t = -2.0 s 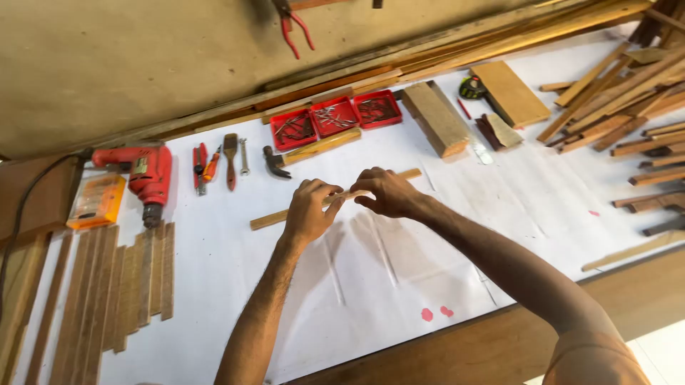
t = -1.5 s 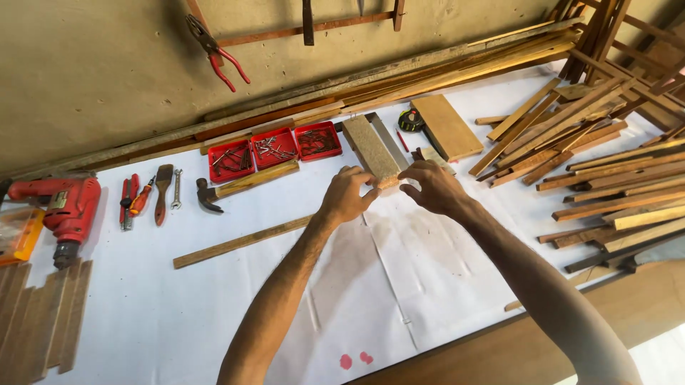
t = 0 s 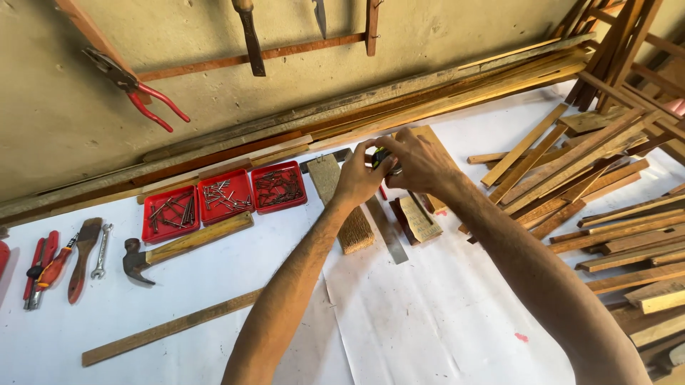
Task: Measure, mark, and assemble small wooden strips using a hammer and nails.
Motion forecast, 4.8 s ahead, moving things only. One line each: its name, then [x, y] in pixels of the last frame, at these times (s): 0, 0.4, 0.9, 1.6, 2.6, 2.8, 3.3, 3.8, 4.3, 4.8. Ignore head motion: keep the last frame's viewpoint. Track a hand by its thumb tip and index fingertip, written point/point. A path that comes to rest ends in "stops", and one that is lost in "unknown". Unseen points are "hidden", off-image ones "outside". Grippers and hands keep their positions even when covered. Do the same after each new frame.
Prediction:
black and yellow tape measure: [381, 159] [348, 191] [343, 200] [341, 202] [356, 251] [364, 250] [356, 234] [339, 284] [322, 347] [305, 340]
steel try square: [376, 209] [376, 209] [376, 209] [367, 215] [438, 244] [440, 266] [453, 282] [466, 346] [421, 371] [407, 341]
red pencil: [382, 191] [382, 191] hidden hidden [436, 193] [437, 211] [448, 234] [458, 293] [408, 323] hidden
left hand: [394, 159]/[380, 144] [359, 190]/[354, 181] [358, 192]/[347, 193] [355, 194]/[343, 191] [371, 246]/[361, 241] [377, 245]/[367, 252] [366, 228]/[359, 231] [359, 290]/[344, 274] [333, 383]/[310, 335] [312, 373]/[305, 337]
right hand: [391, 182]/[375, 143] [383, 203]/[362, 166] [377, 183]/[373, 175] [351, 187]/[366, 183] [415, 195]/[429, 184] [413, 216]/[432, 204] [426, 238]/[441, 230] [434, 299]/[444, 287] [391, 329]/[411, 317] [381, 297]/[404, 297]

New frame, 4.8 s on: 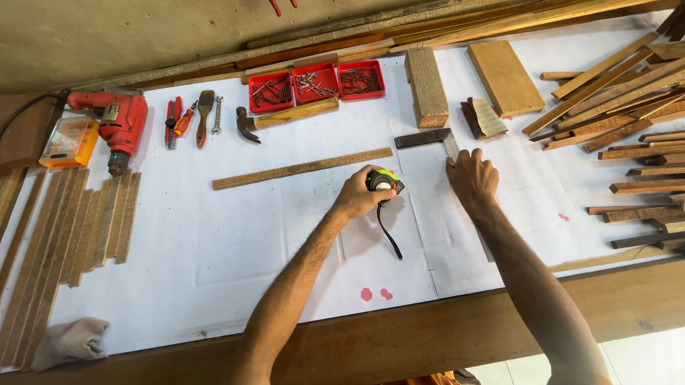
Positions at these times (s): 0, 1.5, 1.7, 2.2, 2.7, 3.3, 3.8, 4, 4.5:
black and yellow tape measure: [383, 183] [333, 145] [328, 150] [316, 153] [319, 157] stops
steel try square: [467, 190] [445, 159] stops
red pencil: hidden [378, 129] [387, 127] [397, 133] stops
left hand: [393, 196]/[386, 177] [345, 143]/[348, 141] [339, 145]/[335, 149] [330, 148]/[325, 150] [329, 160]/[321, 159] [331, 160]/[322, 155] stops
right hand: [447, 161]/[466, 165] [365, 134]/[367, 142] [376, 132]/[381, 144] [383, 138]/[389, 149] [386, 143]/[395, 148] [383, 144]/[392, 149] [388, 145]/[393, 150] [385, 140]/[386, 137] [386, 141]/[391, 142]

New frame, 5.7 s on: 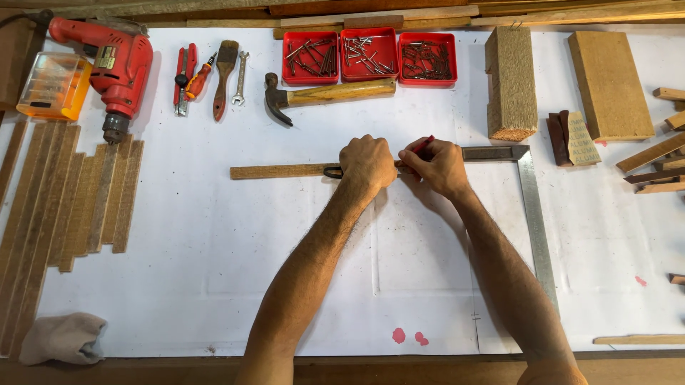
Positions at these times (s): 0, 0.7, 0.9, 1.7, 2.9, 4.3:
black and yellow tape measure: [370, 168] [371, 168] [372, 168] [381, 179] [283, 226] [233, 136]
red pencil: [423, 147] [424, 148] [423, 147] [497, 179] [317, 207] [380, 153]
left hand: [391, 174]/[374, 168] [389, 175]/[375, 170] [391, 176]/[375, 170] [399, 189]/[391, 187] [295, 233]/[272, 191] [350, 163]/[345, 149]
right hand: [404, 154]/[407, 155] [405, 153]/[407, 155] [405, 155]/[407, 156] [470, 174]/[465, 174] [292, 213]/[290, 208] [365, 155]/[368, 148]

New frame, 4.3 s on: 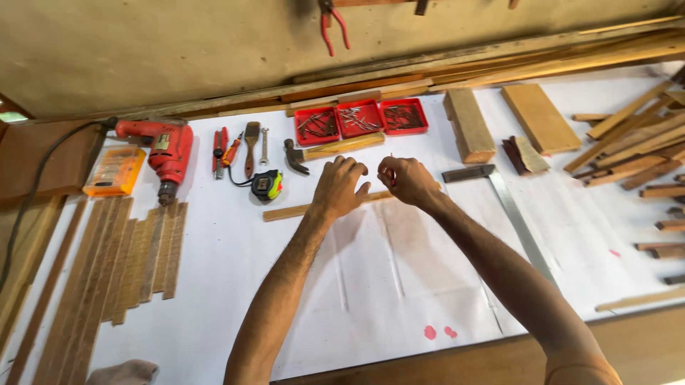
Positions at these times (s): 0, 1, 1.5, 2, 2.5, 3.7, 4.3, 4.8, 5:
steel try square: [518, 222] [517, 224] [434, 234] [402, 238] stops
red pencil: [391, 174] [520, 192] [448, 204] [432, 181] [430, 177] [431, 176] [431, 177] [434, 173] [431, 184]
left hand: [369, 185]/[363, 174] [471, 178]/[469, 163] [394, 184]/[391, 171] [363, 189]/[364, 179] [384, 191]/[382, 175] [382, 189]/[382, 177] [384, 191]/[382, 177] [391, 196]/[383, 181] [391, 195]/[383, 180]
right hand: [379, 177]/[380, 172] [505, 197]/[519, 187] [432, 213]/[434, 190] [420, 192]/[419, 176] [417, 187]/[416, 176] [416, 188]/[416, 180] [416, 187]/[417, 180] [418, 185]/[419, 167] [420, 179]/[416, 168]

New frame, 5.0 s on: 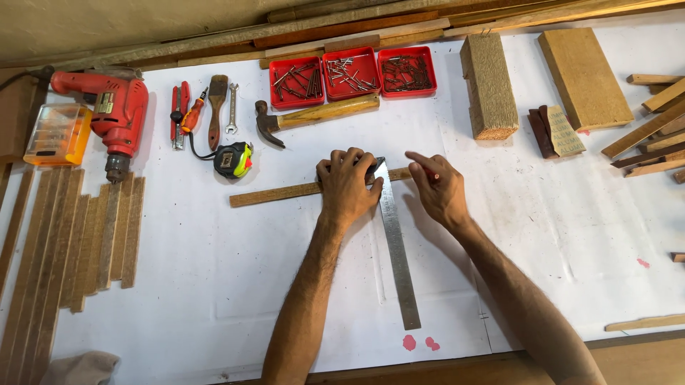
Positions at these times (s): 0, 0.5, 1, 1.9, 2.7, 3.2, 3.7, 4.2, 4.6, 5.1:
steel try square: [394, 235] [384, 230] [382, 232] [389, 239] [503, 344] outside outside outside outside outside
red pencil: [430, 173] [410, 180] [407, 181] [406, 189] [453, 168] [542, 181] [541, 170] [541, 178] [540, 184] [540, 184]
left hand: [382, 184]/[373, 166] [380, 181]/[373, 166] [382, 180]/[374, 164] [381, 179]/[374, 163] [383, 170]/[401, 146] [474, 187]/[497, 169] [487, 176]/[508, 164] [478, 181]/[486, 166] [360, 192]/[360, 178] [105, 250]/[92, 243]
right hand: [417, 167]/[414, 152] [394, 178]/[397, 172] [392, 180]/[394, 172] [399, 186]/[402, 186] [420, 198]/[441, 171] [513, 212]/[530, 192] [550, 190]/[541, 177] [528, 190]/[531, 172] [397, 191]/[392, 174] [180, 239]/[167, 224]

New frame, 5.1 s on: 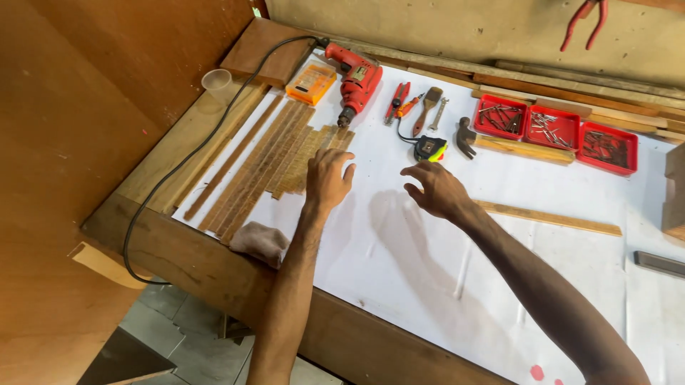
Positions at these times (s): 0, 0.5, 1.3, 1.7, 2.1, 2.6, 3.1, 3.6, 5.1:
short wooden strip: [310, 158] [310, 158] [319, 157] [319, 155] [319, 155] [319, 155] [315, 143] [420, 174] [597, 287]
left hand: [355, 168]/[354, 159] [322, 156]/[319, 147] [313, 152]/[308, 139] [315, 155]/[305, 140] [318, 156]/[306, 141] [319, 157]/[307, 142] [318, 146]/[308, 130] [419, 169]/[417, 159] [594, 237]/[598, 226]
right hand: [407, 188]/[404, 173] [336, 161]/[343, 131] [318, 148]/[335, 130] [312, 148]/[328, 121] [315, 146]/[334, 133] [312, 149]/[331, 128] [313, 127]/[326, 104] [432, 130]/[438, 111] [615, 256]/[615, 253]

